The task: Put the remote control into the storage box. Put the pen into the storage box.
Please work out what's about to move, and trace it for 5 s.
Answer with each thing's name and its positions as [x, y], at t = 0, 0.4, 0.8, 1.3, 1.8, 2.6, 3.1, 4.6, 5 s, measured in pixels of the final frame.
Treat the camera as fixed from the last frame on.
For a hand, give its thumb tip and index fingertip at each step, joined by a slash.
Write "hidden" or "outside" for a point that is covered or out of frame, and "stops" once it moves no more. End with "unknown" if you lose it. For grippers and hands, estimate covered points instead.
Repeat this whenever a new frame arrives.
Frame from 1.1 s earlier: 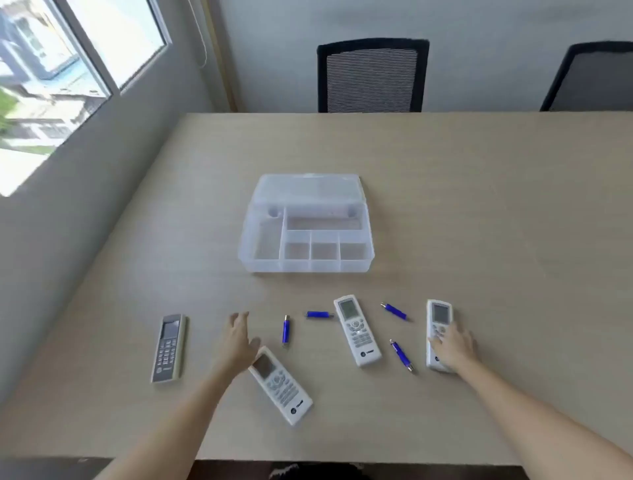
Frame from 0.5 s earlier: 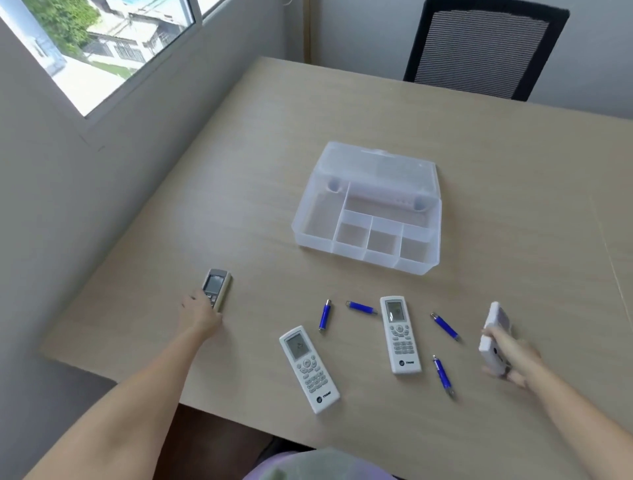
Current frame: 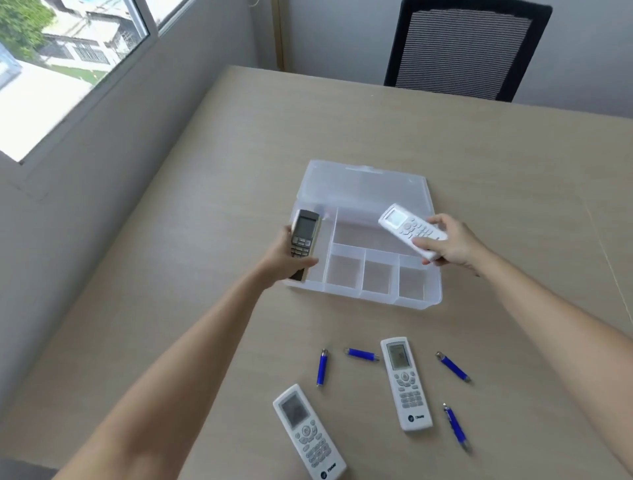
gray remote control: [303, 241] [313, 254] [318, 257] stops
white remote control: [412, 231] [373, 244] [364, 244] [369, 249] [369, 249] hidden hidden hidden hidden
white remote control: [309, 434] [309, 434] [309, 434] [311, 437] [313, 382] [368, 247] hidden hidden hidden
white remote control: [405, 383] [405, 383] [405, 383] [405, 383] [435, 338] [438, 228] [376, 236] [370, 235] [370, 235]
blue pen: [362, 354] [362, 354] [362, 354] [362, 354] [362, 354] [362, 354] [362, 354] [411, 273] [402, 285]
blue pen: [453, 367] [453, 367] [453, 367] [453, 367] [453, 367] [453, 367] [453, 367] [449, 278] [419, 288]
left hand: [316, 260]/[301, 235] [314, 263]/[309, 255] [302, 266]/[302, 265] [281, 442]/[312, 416] [288, 409]/[294, 372] [373, 239]/[373, 234] [294, 229]/[287, 214] [413, 283]/[411, 283] [398, 281]/[395, 280]
right hand: [414, 242]/[422, 226] [388, 242]/[382, 237] [377, 244]/[372, 236] [391, 405]/[429, 395] [436, 354]/[455, 359] [450, 243]/[446, 233] [399, 231]/[386, 225] [445, 291]/[449, 294] [437, 292]/[446, 296]

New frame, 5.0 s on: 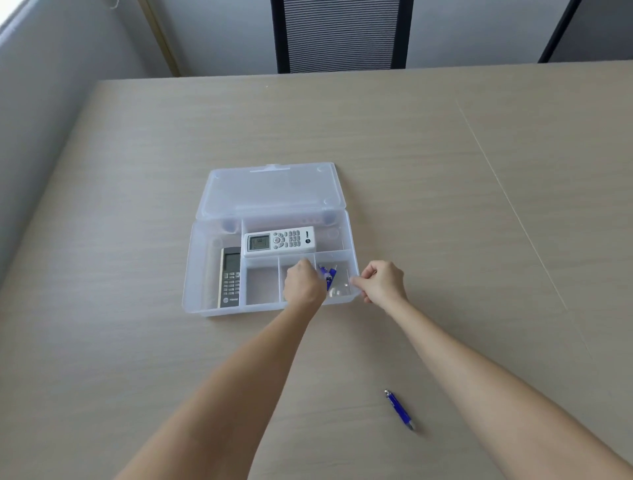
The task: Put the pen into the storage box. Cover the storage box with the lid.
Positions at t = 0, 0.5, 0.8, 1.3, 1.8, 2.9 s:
blue pen: [256, 396] [256, 396] [262, 374] [326, 274] [328, 284] [328, 284]
blue pen: [400, 410] [401, 407] [379, 349] [348, 274] [346, 281] [346, 281]
clear plastic storage box lid: [271, 190] [271, 190] [271, 190] [271, 190] [271, 190] [269, 244]
left hand: [317, 281]/[315, 279] [260, 375]/[245, 368] [263, 377]/[257, 373] [327, 269]/[326, 260] [211, 261]/[195, 244] [130, 250]/[185, 258]
right hand: [355, 282]/[364, 284] [400, 423]/[411, 402] [380, 357]/[382, 345] [346, 283]/[345, 274] [359, 207]/[363, 206] [324, 247]/[345, 228]

